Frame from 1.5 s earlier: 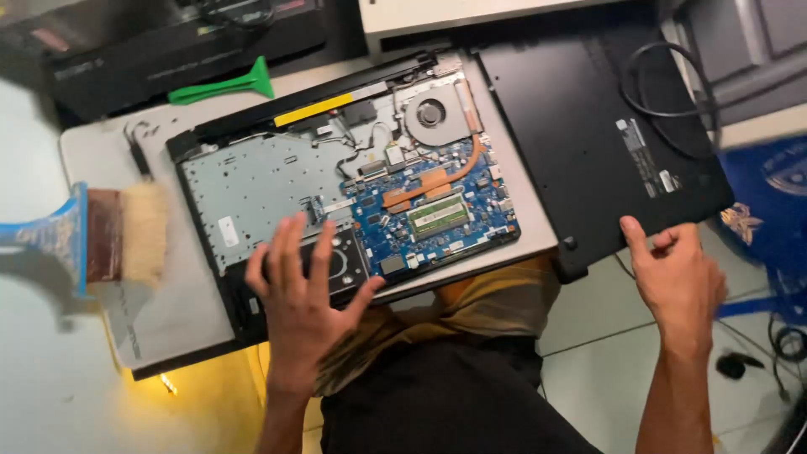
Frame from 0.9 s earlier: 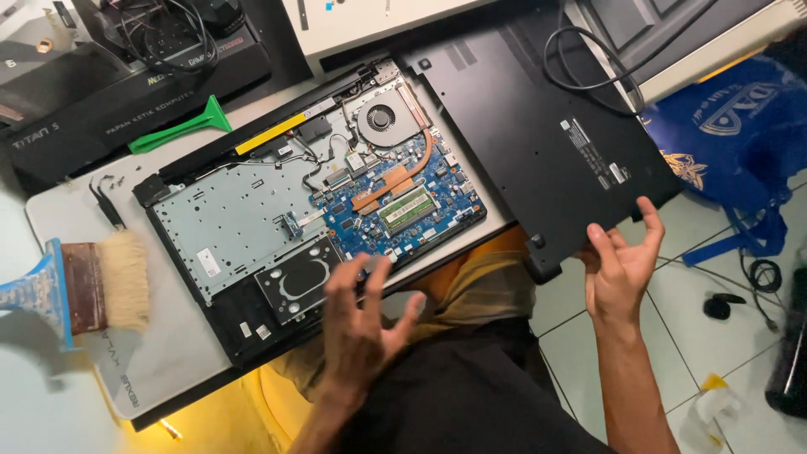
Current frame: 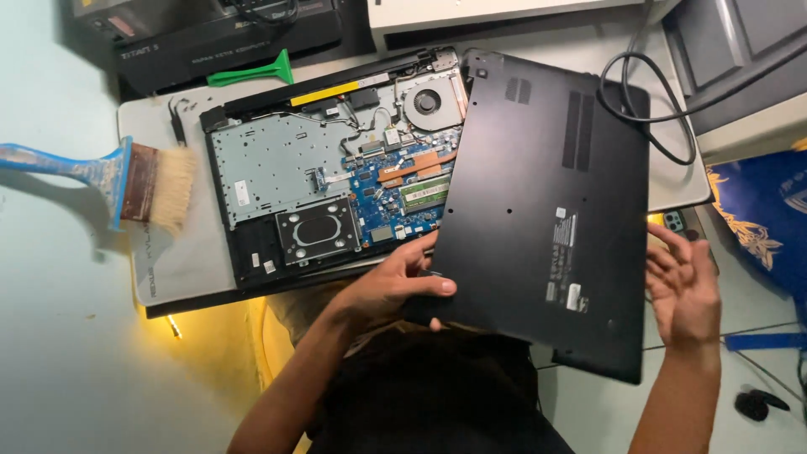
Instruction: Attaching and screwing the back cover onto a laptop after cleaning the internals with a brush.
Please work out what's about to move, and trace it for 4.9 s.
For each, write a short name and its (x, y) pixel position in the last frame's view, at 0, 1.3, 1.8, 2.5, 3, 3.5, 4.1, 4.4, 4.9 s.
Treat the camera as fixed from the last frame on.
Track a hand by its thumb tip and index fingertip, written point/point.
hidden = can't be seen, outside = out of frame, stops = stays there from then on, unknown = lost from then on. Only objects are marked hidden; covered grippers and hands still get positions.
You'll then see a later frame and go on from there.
black laptop back cover: (545, 208) (373, 163) (342, 166) (360, 159) (416, 161) (418, 149) stops
black laptop: (347, 174) (347, 174) (347, 174) (347, 174) (406, 156) (409, 143) (413, 147) (417, 146) (417, 140)
left hand: (455, 288)/(478, 238) (220, 134)/(197, 129) (224, 120)/(191, 113) (247, 119)/(214, 100) (306, 102)/(294, 74) (305, 146)/(279, 113) (323, 143)/(290, 93) (413, 112)/(388, 56) (418, 101)/(388, 58)
right hand: (705, 242)/(651, 225) (444, 256)/(462, 232) (429, 242)/(424, 267) (443, 69)/(463, 39) (503, 79)/(539, 40) (534, 64)/(541, 44) (513, 71)/(531, 46) (505, 72)/(512, 49) (500, 56)/(510, 50)

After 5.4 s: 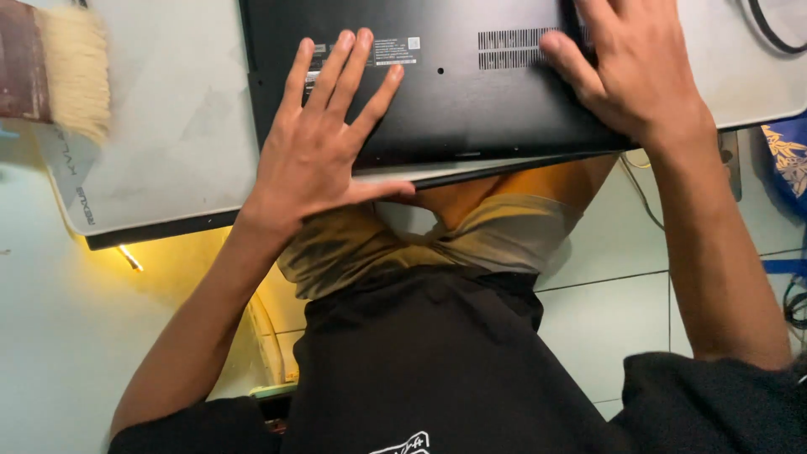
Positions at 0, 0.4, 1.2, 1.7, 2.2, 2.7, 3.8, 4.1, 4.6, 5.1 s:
black laptop back cover: (435, 32) (443, 79) (434, 100) (429, 76) (440, 71) (432, 63) (435, 87) (436, 79) (441, 76) (454, 79)
black laptop: (435, 34) (440, 74) (440, 95) (445, 79) (451, 76) (451, 74) (449, 90) (448, 82) (449, 78) (459, 81)
left hand: (420, 173)/(404, 65) (349, 171)/(408, 143) (356, 154)/(302, 70) (361, 140)/(294, 55) outside outside outside/(231, 8) outside outside outside

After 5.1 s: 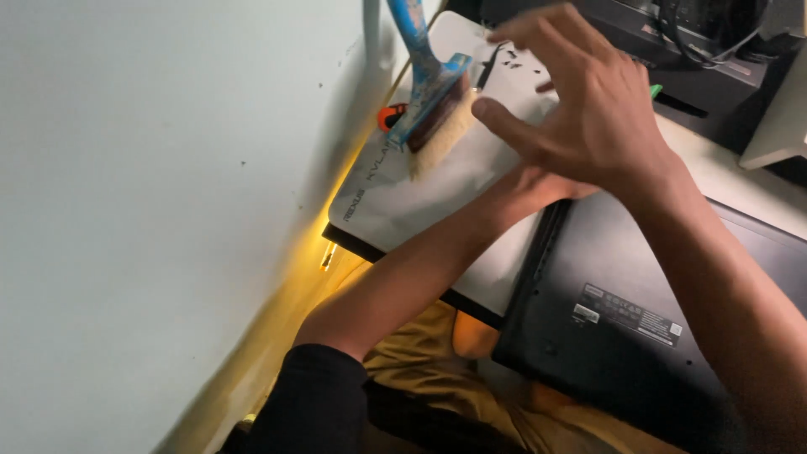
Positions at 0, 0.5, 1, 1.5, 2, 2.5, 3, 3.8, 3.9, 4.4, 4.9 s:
black laptop back cover: (687, 322) (703, 325) (693, 318) (682, 313) (704, 320) (693, 311) (709, 324) (707, 318) stops
black laptop: (687, 324) (702, 328) (693, 320) (681, 315) (703, 322) (692, 313) (709, 327) (707, 320) stops
blue-handled paintbrush: (431, 95) (546, 94) outside (544, 347) outside outside hidden hidden hidden hidden hidden
orange and black screwdriver: (391, 117) (391, 117) (391, 117) (391, 117) (391, 117) (391, 117) (391, 117) (630, 49) (653, 50) (627, 61) (806, 106)
small black screw: (544, 75) (544, 75) (544, 75) (544, 75) (544, 75) (544, 75) (544, 75) (544, 75) (544, 75) (549, 73) (675, 100)
left hand: (629, 148)/(625, 138) (610, 131)/(619, 122) (639, 160)/(614, 156) (630, 159)/(616, 158) (666, 273)/(687, 197) (658, 267)/(696, 191) (667, 214)/(691, 193) (667, 180)/(652, 173) (668, 179)/(662, 168) (665, 178)/(664, 170) (663, 148)/(663, 148)
right hand: (484, 110)/(496, 51) (572, 114)/(583, 62) outside (599, 361)/(588, 345) outside outside unknown

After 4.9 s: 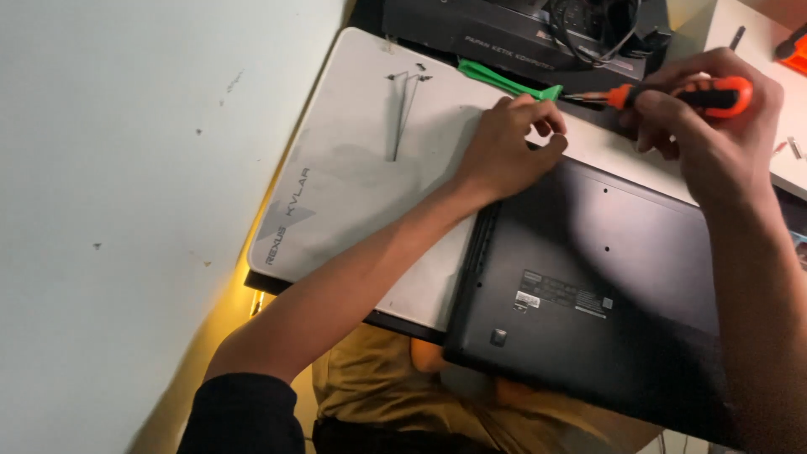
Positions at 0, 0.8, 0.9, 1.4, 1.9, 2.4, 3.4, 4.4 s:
orange and black screwdriver: (668, 96) (679, 173) (680, 173) (675, 176) (669, 181) (667, 179) (615, 123) (582, 112)
small black screw: (564, 97) (573, 173) (573, 172) (575, 165) (574, 158) (573, 158) (537, 143) (519, 145)
left hand: (561, 143)/(561, 143) (588, 182)/(595, 166) (588, 176)/(588, 170) (587, 169)/(581, 170) (584, 159)/(580, 164) (584, 161)/(581, 164) (514, 150)/(523, 136) (503, 164)/(521, 140)
right hand: (634, 106)/(645, 95) (651, 169)/(656, 171) (649, 170)/(655, 171) (645, 173)/(656, 170) (639, 175)/(652, 173) (639, 176)/(653, 172) (583, 132)/(597, 125) (552, 132)/(568, 116)

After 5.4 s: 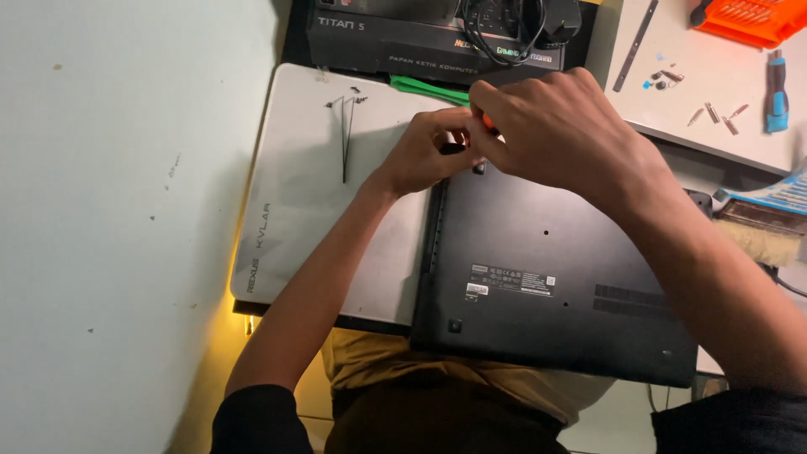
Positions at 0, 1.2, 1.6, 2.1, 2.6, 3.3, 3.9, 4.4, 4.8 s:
left hand: (483, 155)/(485, 146) (473, 146)/(481, 153) (464, 145)/(483, 145) (466, 154)/(484, 150) (441, 123)/(455, 133) (435, 122)/(425, 138) (457, 124)/(462, 145) (476, 151)/(475, 141) (470, 148)/(478, 135)
right hand: (471, 118)/(497, 110) (450, 123)/(516, 122) (457, 127)/(517, 121) (469, 124)/(501, 109) (456, 123)/(517, 120) (462, 139)/(494, 108) (446, 128)/(513, 125) (469, 129)/(492, 105) (472, 122)/(509, 122)

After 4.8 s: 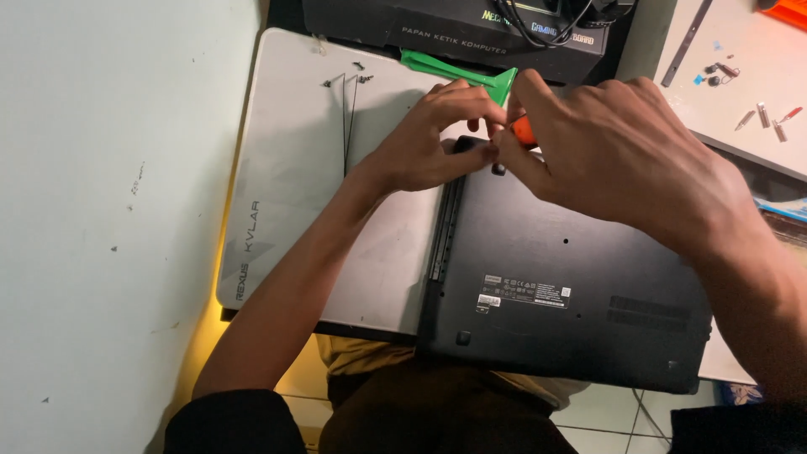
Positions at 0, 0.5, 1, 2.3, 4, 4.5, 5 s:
orange and black screwdriver: (522, 131) (530, 131) (517, 131) (668, 157) (632, 144) (606, 162) (600, 168)
left hand: (499, 155)/(510, 139) (471, 128)/(496, 137) (470, 127)/(492, 140) (485, 140)/(477, 146) (516, 135)/(509, 127) (463, 127)/(454, 119) (345, 88)/(341, 86)
right hand: (505, 125)/(549, 128) (496, 140)/(549, 120) (498, 139)/(536, 121) (670, 158)/(680, 139) (672, 133)/(658, 139) (641, 152)/(627, 150) (630, 155)/(615, 155)

